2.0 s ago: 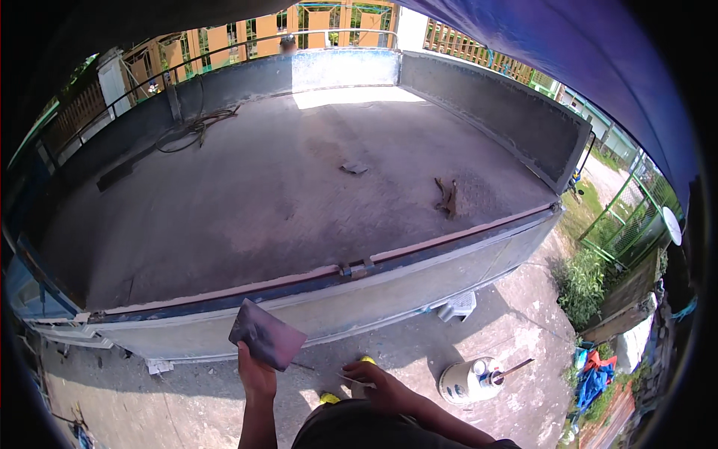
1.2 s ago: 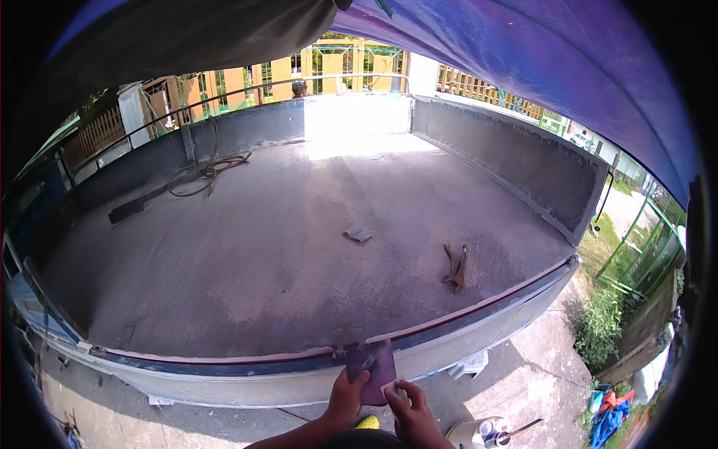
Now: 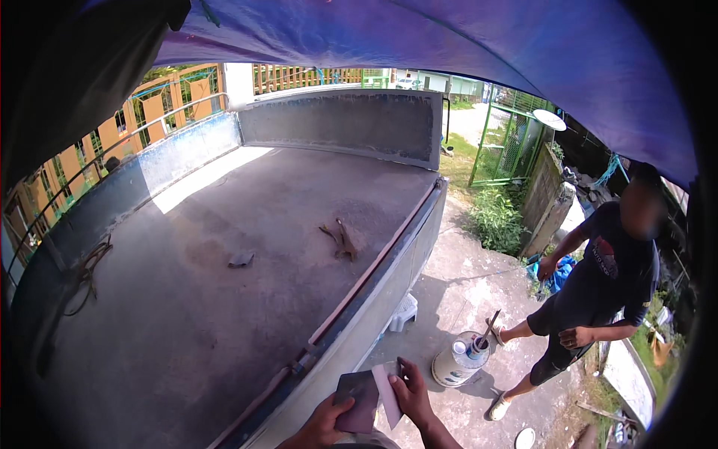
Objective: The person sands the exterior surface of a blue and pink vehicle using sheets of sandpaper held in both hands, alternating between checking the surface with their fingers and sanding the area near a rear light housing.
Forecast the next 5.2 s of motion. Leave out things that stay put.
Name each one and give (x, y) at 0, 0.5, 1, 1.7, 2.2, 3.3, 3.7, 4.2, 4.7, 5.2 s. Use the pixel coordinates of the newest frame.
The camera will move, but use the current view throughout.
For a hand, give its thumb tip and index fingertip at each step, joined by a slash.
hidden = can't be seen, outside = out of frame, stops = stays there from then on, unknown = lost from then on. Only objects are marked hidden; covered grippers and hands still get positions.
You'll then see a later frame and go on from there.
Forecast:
thin rectangular sheet with pink and dark grey patches: (357, 401) (333, 412) (335, 417) (327, 372) (289, 388) (358, 408) (350, 427) (369, 442) (413, 430) (413, 391)
thin rectangular sheet with pink and dark grey patches: (389, 392) (414, 427) (395, 397) (397, 436) (363, 436) (427, 419) (441, 395) (436, 377) (418, 371) (405, 336)
left hand: (354, 398)/(362, 393) (322, 408)/(320, 383) (318, 409)/(319, 389) (297, 374)/(304, 359) (292, 368)/(304, 370) (343, 389)/(362, 384) (344, 403)/(360, 396) (366, 415)/(376, 394) (414, 389)/(420, 409) (409, 350)/(405, 353)
right hand: (390, 378)/(401, 360) (414, 419)/(438, 398) (396, 394)/(423, 361) (400, 427)/(425, 406) (369, 428)/(377, 410) (431, 407)/(415, 383) (447, 389)/(441, 369) (452, 372)/(446, 356) (443, 378)/(432, 365) (441, 389)/(436, 383)

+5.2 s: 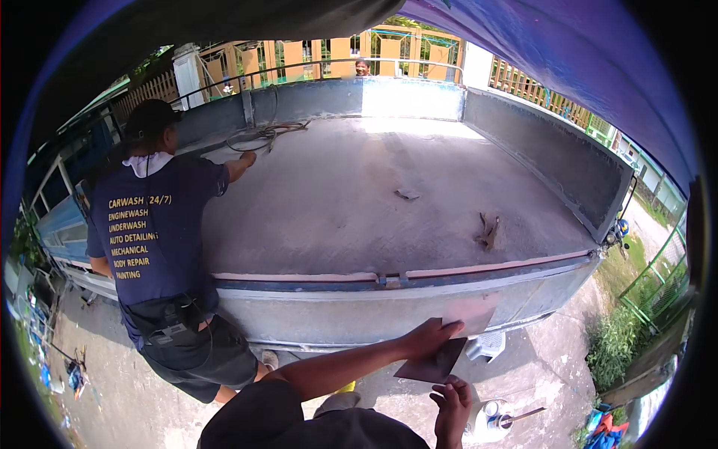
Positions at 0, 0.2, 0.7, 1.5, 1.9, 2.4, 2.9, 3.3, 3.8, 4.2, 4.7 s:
thin rectangular sheet with pink and dark grey patches: (432, 363) (554, 287) (498, 325) (418, 363) (420, 377) (428, 376) (490, 386) (438, 382) (431, 383) (454, 374) (483, 382)
thin rectangular sheet with pink and dark grey patches: (469, 315) (588, 223) (528, 274) (443, 326) (431, 327) (431, 333) (417, 358) (442, 347) (444, 359) (429, 373) (426, 393)
left hand: (461, 324)/(457, 332) (576, 239)/(566, 238) (623, 250)/(618, 237) (439, 333)/(447, 353) (430, 339)/(436, 354) (428, 348)/(431, 349) (401, 378)/(408, 370) (438, 374)/(446, 362) (428, 390)/(440, 377) (419, 393)/(436, 375) (420, 397)/(422, 395)
right hand: (449, 387)/(451, 379) (440, 397)/(438, 390) (434, 408)/(432, 400) (442, 386)/(436, 381) (421, 379)/(416, 374) (450, 391)/(444, 386) (483, 407)/(488, 388) (445, 402)/(451, 378) (433, 399)/(444, 372) (452, 389)/(464, 369) (495, 379)/(500, 376)

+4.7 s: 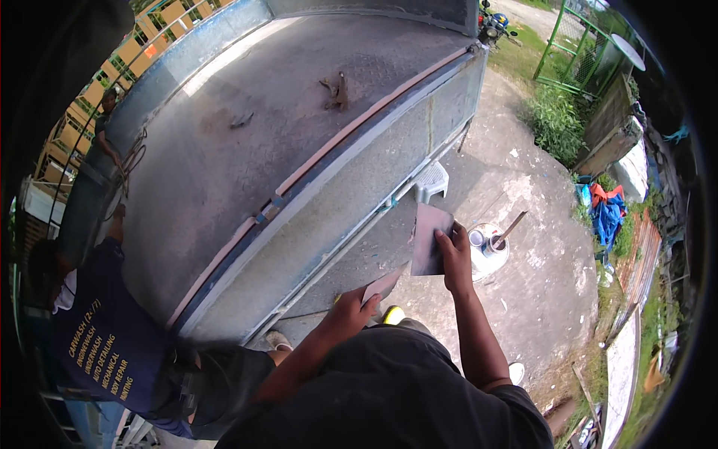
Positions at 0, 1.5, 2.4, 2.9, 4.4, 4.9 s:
thin rectangular sheet with pink and dark grey patches: (431, 239) (411, 271) (470, 293) (463, 321) (522, 389) (531, 404)
thin rectangular sheet with pink and dark grey patches: (380, 288) hidden (428, 243) (437, 278) hidden (541, 381)
left hand: (376, 298)/(379, 292) (378, 273)/(396, 269) (413, 234)/(420, 236) (430, 271)/(435, 270) (511, 378)/(523, 363) (526, 399)/(538, 384)
right hand: (440, 230)/(446, 222) (432, 286)/(427, 279) (460, 307)/(471, 292) (449, 339)/(466, 317) (533, 392)/(527, 381) (525, 410)/(548, 399)

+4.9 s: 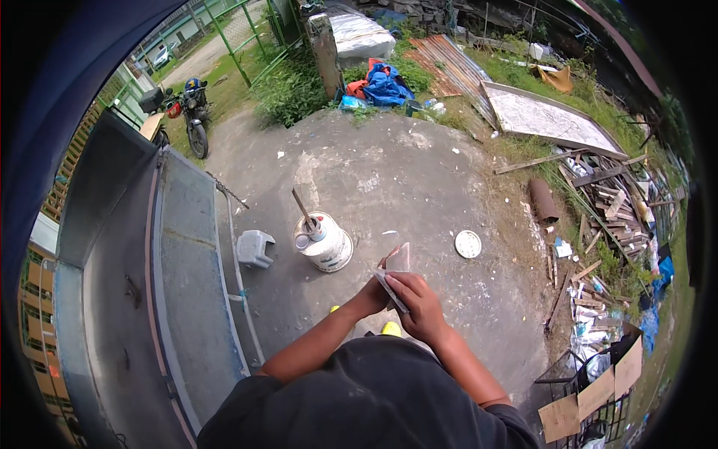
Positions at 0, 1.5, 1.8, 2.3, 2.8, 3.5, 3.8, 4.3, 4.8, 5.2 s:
thin rectangular sheet with pink and dark grey patches: (392, 292) (363, 184) (352, 163) (350, 131) (348, 90) (284, 77) (259, 77) (234, 86) stops
thin rectangular sheet with pink and dark grey patches: (397, 260) (354, 185) (347, 159) (348, 143) (345, 103) (289, 90) (262, 86) (233, 97) (236, 99) (240, 101)
left hand: (405, 286)/(405, 262) (349, 186)/(346, 180) (347, 167)/(343, 157) (354, 152)/(343, 135) (351, 108)/(348, 100) (294, 95)/(283, 86) (267, 92)/(256, 83) (243, 99)/(233, 94) (247, 100)/(241, 97) (247, 101)/(240, 99)
right hand: (404, 297)/(395, 271) (375, 169)/(370, 176) (358, 147)/(355, 156) (351, 124)/(350, 129) (351, 96)/(341, 86) (286, 80)/(280, 77) (261, 80)/(256, 80) (237, 88)/(231, 85) stops

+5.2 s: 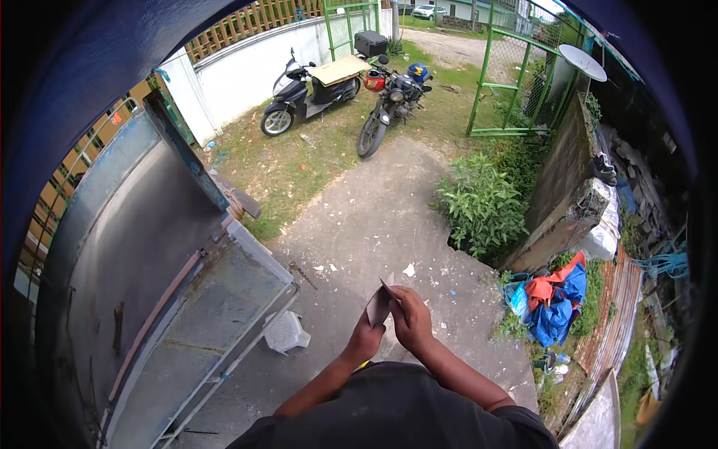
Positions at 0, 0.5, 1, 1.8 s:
thin rectangular sheet with pink and dark grey patches: (392, 296) (369, 309) (372, 327) (381, 328)
thin rectangular sheet with pink and dark grey patches: (377, 305) (371, 288) (368, 295) (332, 326)
left hand: (381, 323)/(382, 297) (383, 324)/(378, 302) (381, 333)/(376, 293) (314, 329)/(327, 319)
right hand: (385, 312)/(385, 296) (375, 319)/(375, 303) (380, 323)/(378, 309) (382, 337)/(372, 318)

